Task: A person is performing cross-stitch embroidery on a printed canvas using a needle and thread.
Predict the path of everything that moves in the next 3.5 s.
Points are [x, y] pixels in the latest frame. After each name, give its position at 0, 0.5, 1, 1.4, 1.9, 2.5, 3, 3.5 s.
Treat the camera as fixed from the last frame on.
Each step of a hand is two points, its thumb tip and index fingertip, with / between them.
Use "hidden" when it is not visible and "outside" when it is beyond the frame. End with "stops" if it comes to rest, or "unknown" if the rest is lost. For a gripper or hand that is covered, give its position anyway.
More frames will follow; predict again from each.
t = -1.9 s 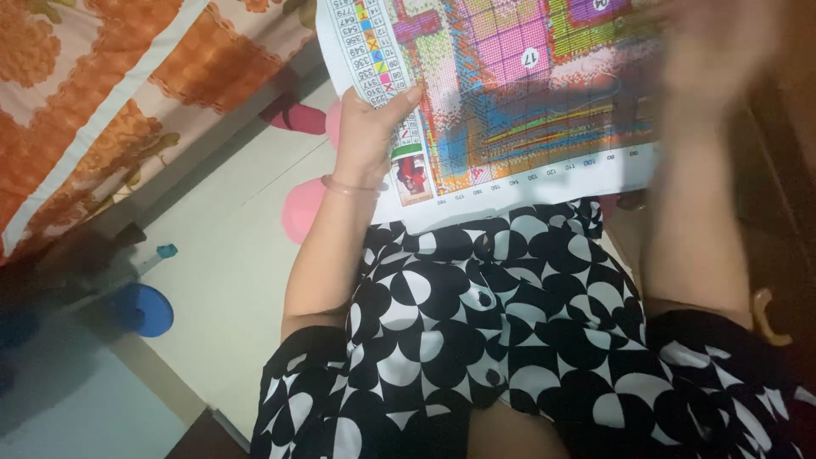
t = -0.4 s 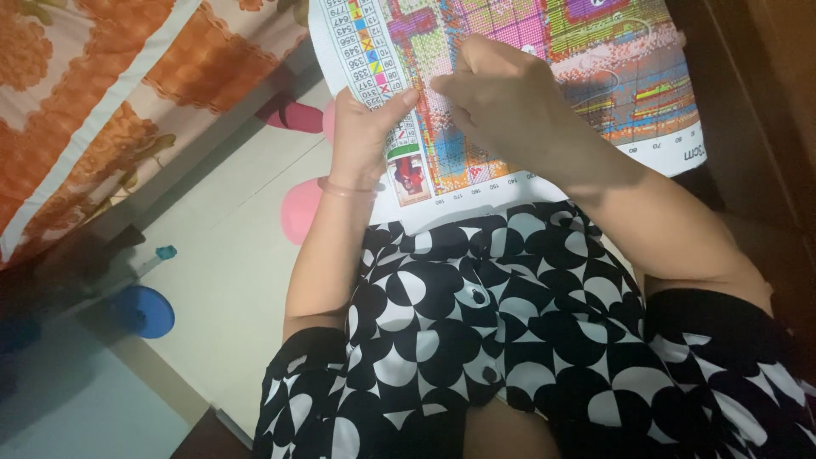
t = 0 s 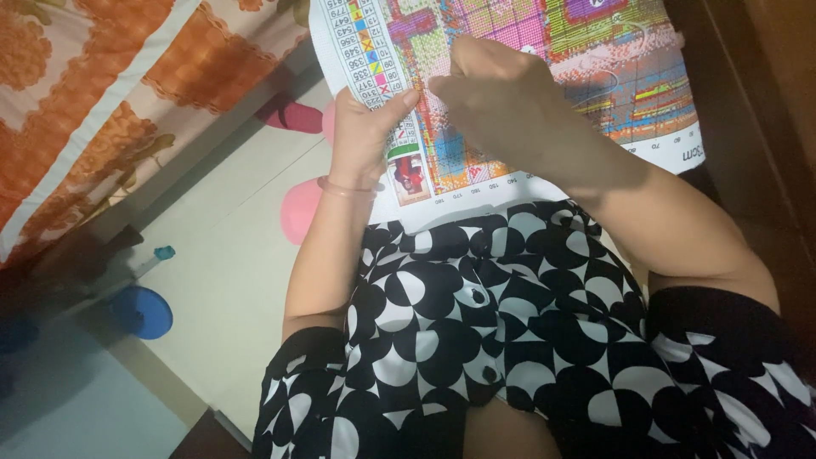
needle with pale thread: [432, 91] [429, 111] [433, 97] [433, 96] [441, 95] [448, 100] stops
left hand: [418, 94]/[406, 62] [418, 92]/[407, 62] [419, 93]/[408, 62] [419, 95]/[406, 60] [423, 99]/[409, 65] [433, 105]/[421, 64] stops
right hand: [483, 86]/[475, 105] [454, 109]/[435, 112] [462, 90]/[451, 105] [478, 99]/[479, 118] [466, 87]/[461, 103] [464, 98]/[453, 96] [465, 100]/[451, 97] [455, 101]/[447, 93]

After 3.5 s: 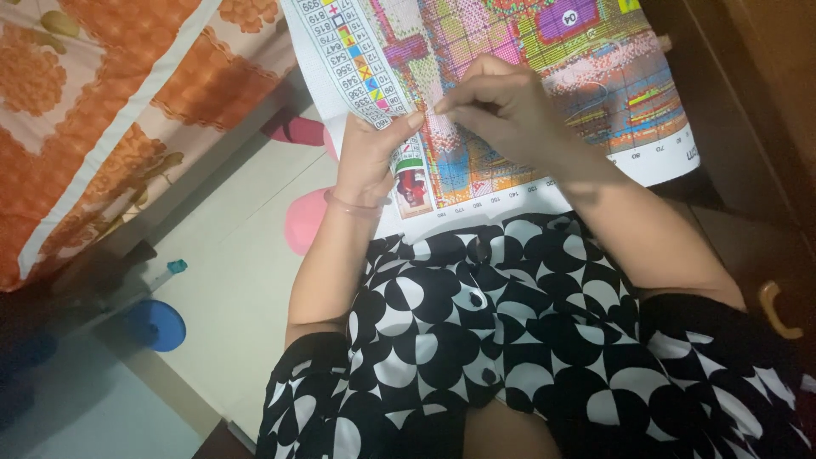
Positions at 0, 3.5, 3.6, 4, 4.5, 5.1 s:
printed cross-stitch canvas: [505, 97] [429, 106] [426, 85] [425, 82] [435, 82] [437, 91]
needle with pale thread: [436, 113] hidden hidden [427, 76] [375, 106] [359, 106]
left hand: [423, 114]/[407, 73] [349, 131]/[333, 102] [343, 118]/[327, 91] [333, 110]/[319, 84] [347, 112]/[330, 82] [345, 113]/[326, 84]

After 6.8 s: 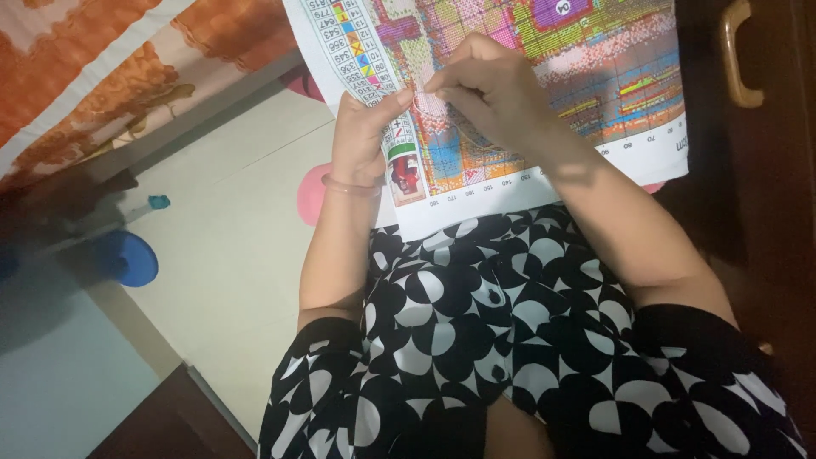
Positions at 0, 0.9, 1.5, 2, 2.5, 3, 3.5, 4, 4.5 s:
needle with pale thread: [426, 91] [405, 108] [620, 35] [619, 35] [560, 40] [497, 45] [412, 94] [412, 97] [406, 97]
left hand: [411, 92]/[399, 57] [412, 103]/[402, 81] [404, 97]/[390, 66] [399, 97]/[382, 64] [401, 99]/[385, 67] [396, 101]/[384, 70] stops
right hand: [440, 85]/[428, 86] [427, 101]/[423, 111] outside/[593, 16] [615, 42]/[593, 39] unknown

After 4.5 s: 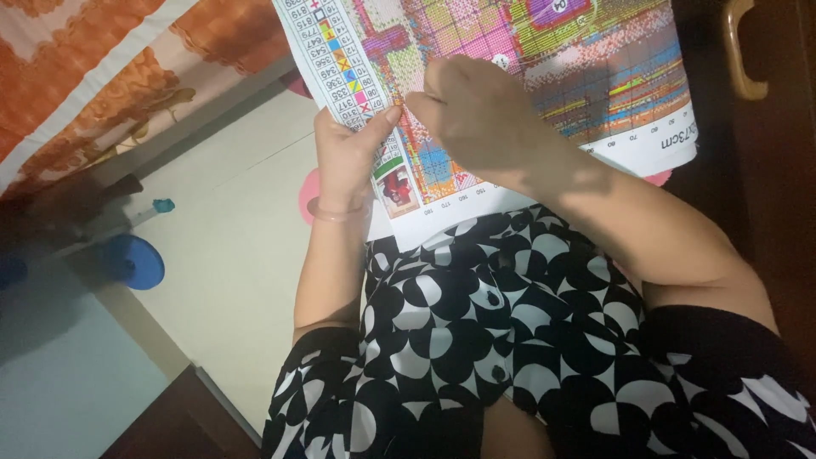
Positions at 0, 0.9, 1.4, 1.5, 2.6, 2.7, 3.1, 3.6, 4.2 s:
needle with pale thread: [405, 102] [400, 102] [414, 105] [415, 105] [411, 103] [412, 102] [415, 105] [386, 120] [394, 114]
left hand: [398, 108]/[386, 79] [407, 118]/[393, 87] [412, 122]/[397, 92] [412, 122]/[396, 92] [410, 121]/[395, 92] [410, 122]/[396, 93] [411, 124]/[398, 96] [394, 112]/[386, 87] [394, 114]/[384, 81]
right hand: [438, 101]/[451, 117] [436, 87]/[426, 85] [417, 81]/[418, 100] [420, 74]/[415, 96] [412, 85]/[409, 98] [412, 85]/[408, 97] [415, 90]/[410, 100] [418, 108]/[394, 110] [406, 117]/[406, 117]

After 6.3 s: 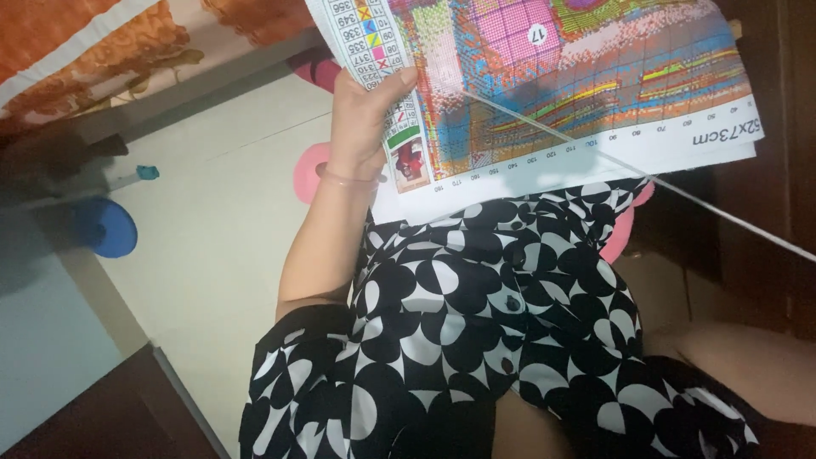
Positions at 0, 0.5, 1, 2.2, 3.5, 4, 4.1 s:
needle with pale thread: hidden hidden [616, 122] [440, 85] [452, 86] stops
left hand: [416, 73]/[406, 40] [419, 74]/[410, 42] [422, 87]/[412, 46] [421, 89]/[412, 49] [432, 89]/[422, 51] stops

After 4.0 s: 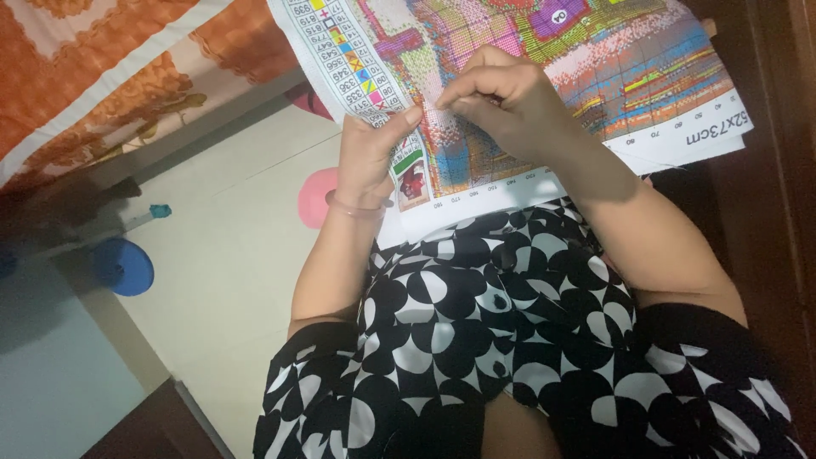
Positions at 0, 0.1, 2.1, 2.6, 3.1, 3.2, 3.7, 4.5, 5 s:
needle with pale thread: [439, 107] [439, 107] hidden hidden hidden [604, 115] [424, 105] [420, 111] [415, 110]

